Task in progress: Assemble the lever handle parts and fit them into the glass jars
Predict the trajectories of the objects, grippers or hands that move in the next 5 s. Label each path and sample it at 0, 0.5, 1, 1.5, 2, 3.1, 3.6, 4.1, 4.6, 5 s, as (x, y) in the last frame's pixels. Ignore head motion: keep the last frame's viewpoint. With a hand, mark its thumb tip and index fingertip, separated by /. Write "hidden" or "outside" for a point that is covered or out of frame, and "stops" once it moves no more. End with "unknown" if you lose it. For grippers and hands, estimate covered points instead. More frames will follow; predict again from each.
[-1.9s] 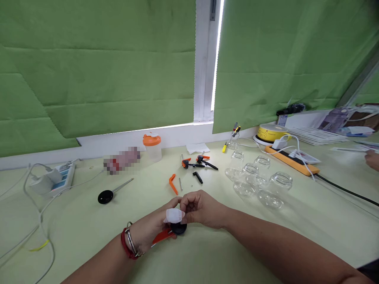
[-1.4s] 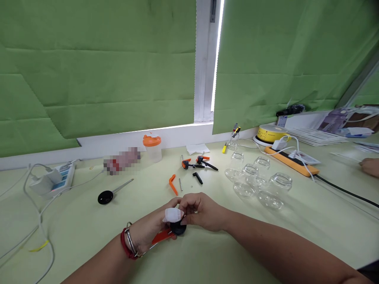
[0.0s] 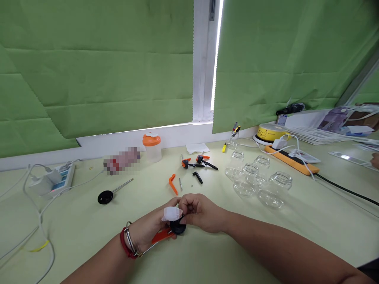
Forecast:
assembled black and orange lever handle: (176, 227) (176, 227) (176, 226) (176, 226) (176, 226) (177, 227) (175, 206) (175, 191) (173, 165) (170, 166)
left hand: (183, 213)/(190, 209) (183, 212)/(190, 208) (183, 211)/(189, 210) (183, 209)/(187, 211) (183, 210)/(186, 213) (182, 212)/(186, 217) (189, 222)/(183, 191) (189, 223)/(180, 185) (183, 216)/(184, 193) (186, 221)/(186, 203)
right hand: (180, 224)/(186, 215) (180, 224)/(183, 215) (181, 223)/(183, 213) (181, 223)/(184, 213) (180, 223)/(181, 215) (182, 226)/(183, 218) (182, 215)/(184, 208) (181, 208)/(186, 211) (185, 174)/(187, 176) (180, 176)/(181, 170)

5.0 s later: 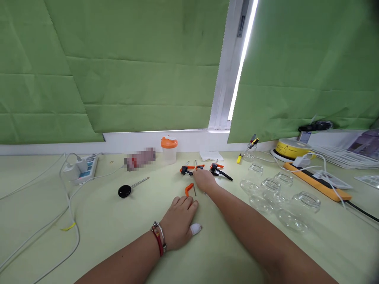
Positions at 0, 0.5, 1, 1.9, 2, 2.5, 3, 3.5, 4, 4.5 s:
black round cap with metal tube: (124, 191) (124, 191) (129, 186) (175, 194) (177, 194) (178, 195) (182, 200) (183, 202) (187, 204) (187, 203)
orange bent lever: (188, 189) (188, 189) (188, 206) (218, 187) (218, 188) (218, 191) (216, 195) stops
left hand: (201, 227)/(201, 208) (173, 186)/(171, 180) (137, 184)/(134, 184) (181, 197)/(179, 193) (183, 198)/(180, 194) (185, 200)/(181, 194) (190, 203)/(184, 196) (191, 205)/(182, 199) (193, 213)/(188, 201) (195, 210)/(191, 192)
right hand: (194, 180)/(195, 175) (196, 179)/(196, 178) (194, 217)/(189, 211) (213, 191)/(210, 190) (212, 193)/(209, 192) (212, 196)/(208, 193) (211, 202)/(203, 193) (211, 209)/(201, 198) stops

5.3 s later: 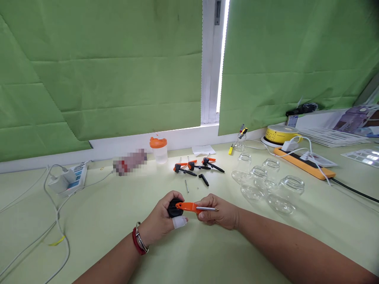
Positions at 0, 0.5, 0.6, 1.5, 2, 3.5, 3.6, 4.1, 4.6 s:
black round cap with metal tube: (175, 208) (179, 215) (179, 215) (167, 199) (166, 197) (191, 224) (191, 224) (188, 215) (182, 209)
orange bent lever: (189, 207) (186, 215) (186, 216) (175, 192) (173, 189) (191, 216) (190, 216) (184, 211) (181, 202)
thin metal pin: (187, 186) (187, 186) (187, 186) (182, 201) (180, 209) (189, 209) hidden hidden hidden
left hand: (187, 219)/(182, 204) (190, 229)/(187, 212) (190, 230)/(188, 210) (164, 187)/(169, 187) (162, 186)/(168, 189) (188, 206)/(197, 215) (188, 206)/(197, 217) (182, 200)/(194, 200) (193, 214)/(199, 205)
right hand: (200, 219)/(193, 216) (198, 226)/(188, 224) (198, 228)/(189, 225) (193, 201)/(184, 194) (194, 230)/(184, 226) (195, 204)/(191, 205) (193, 207)/(188, 210) (189, 222)/(180, 211) (192, 218)/(182, 215)

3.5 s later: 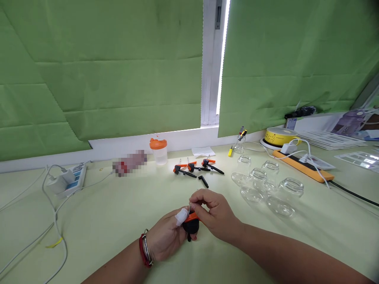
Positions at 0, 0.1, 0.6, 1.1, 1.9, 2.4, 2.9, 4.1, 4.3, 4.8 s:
black round cap with metal tube: (191, 225) (191, 225) (188, 216) (182, 210) (175, 201) (172, 198) (171, 197) (169, 198) (169, 198) (167, 193)
orange bent lever: (191, 217) (189, 217) (184, 212) (181, 203) (177, 192) (174, 189) (173, 188) (174, 186) (174, 186) (171, 188)
black L-shaped handle: (204, 181) (204, 181) (204, 181) (204, 181) (203, 181) (205, 182) (206, 183) (191, 206) (190, 206) (184, 209)
left hand: (188, 207)/(197, 216) (188, 207)/(197, 218) (182, 201)/(194, 201) (193, 215)/(199, 206) (183, 200)/(181, 201) (178, 196)/(177, 198) (177, 196)/(176, 196) (181, 204)/(176, 197) (180, 204)/(175, 198) (171, 196)/(167, 186)
right hand: (195, 205)/(191, 206) (193, 208)/(188, 211) (188, 223)/(180, 213) (192, 220)/(181, 216) (204, 183)/(197, 176) (211, 184)/(209, 184) (208, 184)/(206, 184) (196, 210)/(189, 208) (193, 212)/(187, 209) (188, 217)/(181, 213)

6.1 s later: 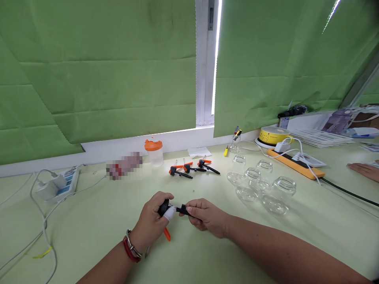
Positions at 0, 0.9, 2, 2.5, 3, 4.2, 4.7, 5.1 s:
black round cap with metal tube: (164, 207) (164, 210) (170, 215) (171, 215) (177, 204) (177, 204) (174, 206) (180, 223)
orange bent lever: (167, 234) (165, 238) (167, 247) (171, 245) hidden hidden hidden hidden
black L-shaped handle: (185, 211) (183, 213) (182, 218) (183, 216) (185, 214) (187, 233) (182, 223) hidden
left hand: (172, 207)/(175, 200) (176, 212)/(174, 214) (174, 222)/(177, 216) (181, 223)/(177, 192) (191, 234)/(179, 198) (195, 238)/(186, 194) (189, 232)/(176, 190) (186, 235)/(185, 205)
right hand: (187, 208)/(182, 216) (186, 211)/(188, 222) (181, 223)/(184, 229) (179, 218)/(187, 227) (179, 213)/(180, 219) (175, 215)/(179, 219) (183, 198)/(184, 213) (196, 192)/(191, 192)

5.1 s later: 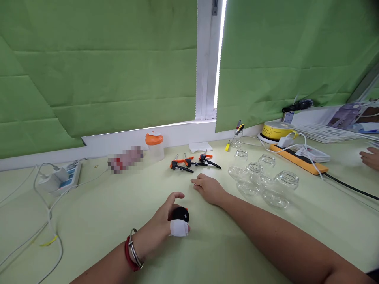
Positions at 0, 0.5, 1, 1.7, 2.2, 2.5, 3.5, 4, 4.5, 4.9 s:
black round cap with metal tube: (181, 215) (184, 224) (183, 226) (184, 228) (184, 228) (183, 228) (183, 225) stops
tiny metal nut: (193, 187) (192, 190) (190, 192) hidden hidden hidden (186, 216) stops
left hand: (187, 227)/(186, 199) (181, 210)/(191, 205) (182, 213)/(191, 207) (185, 215)/(190, 215) (185, 215)/(190, 214) (184, 214)/(190, 215) (184, 208)/(190, 212) stops
right hand: (196, 186)/(192, 186) (200, 187)/(197, 190) (193, 195)/(190, 194) (187, 227)/(187, 218) (187, 229)/(188, 218) (187, 230)/(191, 218) (188, 225)/(192, 217) (187, 225)/(192, 217) (186, 225)/(190, 217) (185, 225)/(187, 216)

